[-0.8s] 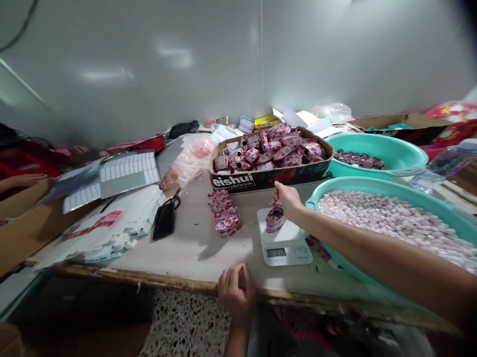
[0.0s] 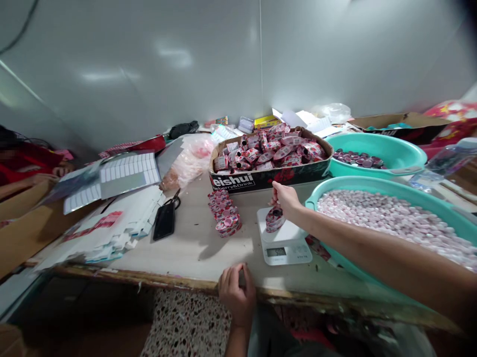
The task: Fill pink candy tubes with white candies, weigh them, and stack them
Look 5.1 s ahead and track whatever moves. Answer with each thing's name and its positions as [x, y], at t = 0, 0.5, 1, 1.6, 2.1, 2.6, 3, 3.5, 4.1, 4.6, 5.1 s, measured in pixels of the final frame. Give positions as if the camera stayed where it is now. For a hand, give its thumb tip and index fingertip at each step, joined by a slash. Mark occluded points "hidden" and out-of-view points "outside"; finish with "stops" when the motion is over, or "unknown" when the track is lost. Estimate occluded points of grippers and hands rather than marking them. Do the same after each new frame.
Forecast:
right hand: [273, 184]/[276, 192] [272, 184]/[275, 193] [272, 182]/[276, 191] [273, 184]/[274, 193] [277, 182]/[277, 191] [274, 183]/[272, 196] [266, 204]/[262, 212] [277, 196]/[270, 196] [390, 236]/[377, 229] [376, 240]/[369, 246] [303, 204]/[298, 207]

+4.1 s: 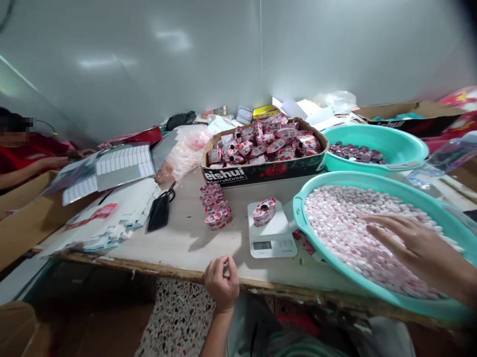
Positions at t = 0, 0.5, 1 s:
right hand: [371, 235]/[360, 227] [358, 238]/[351, 243] [286, 202]/[282, 204]

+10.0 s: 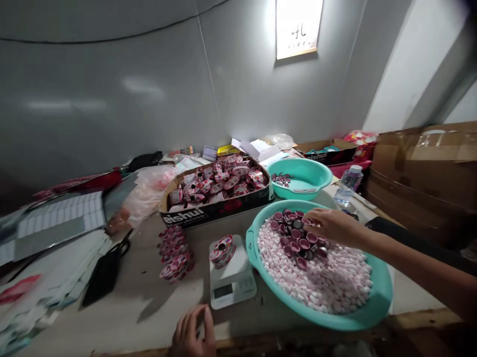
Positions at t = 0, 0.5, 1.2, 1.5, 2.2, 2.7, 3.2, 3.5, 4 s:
pink candy tube: [223, 251] [223, 251] [224, 255] [236, 314] outside outside outside outside outside
round maroon lid: hidden hidden [311, 255] [267, 300] outside outside hidden hidden hidden
left hand: [206, 314]/[205, 308] [221, 262]/[206, 249] [225, 265]/[218, 257] [228, 342]/[222, 313] outside outside outside outside/[215, 356] outside
right hand: [307, 225]/[305, 222] [308, 252]/[288, 250] [304, 257]/[303, 263] [272, 303]/[269, 305] outside outside/[235, 322] outside outside outside

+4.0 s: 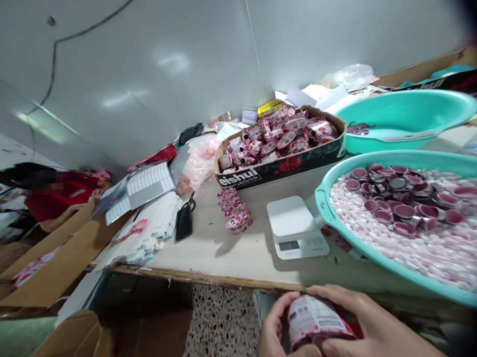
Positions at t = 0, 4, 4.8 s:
left hand: outside/[298, 299] [237, 222]/[235, 214] [239, 193]/[224, 192]

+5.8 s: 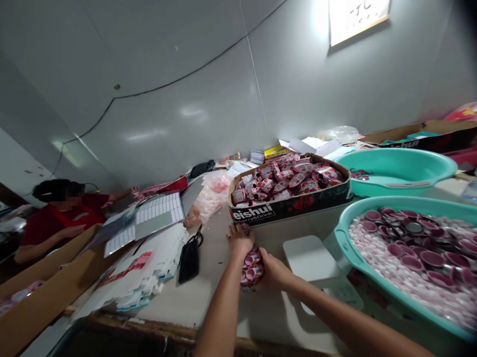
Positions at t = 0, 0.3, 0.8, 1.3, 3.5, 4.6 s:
row of stacked pink candy tubes: [251, 261] [239, 264] [236, 266] [236, 267] [235, 260] [235, 260]
pink candy tube: hidden hidden hidden hidden [431, 228] [405, 219]
left hand: [250, 232]/[240, 226] [244, 234]/[239, 229] [246, 233]/[237, 226] [242, 229]/[234, 223] [414, 219]/[407, 219] [444, 227]/[395, 216]
right hand: [256, 288]/[255, 251] [237, 293]/[244, 252] [235, 297]/[241, 254] [269, 318]/[260, 268] [390, 262]/[382, 257] outside

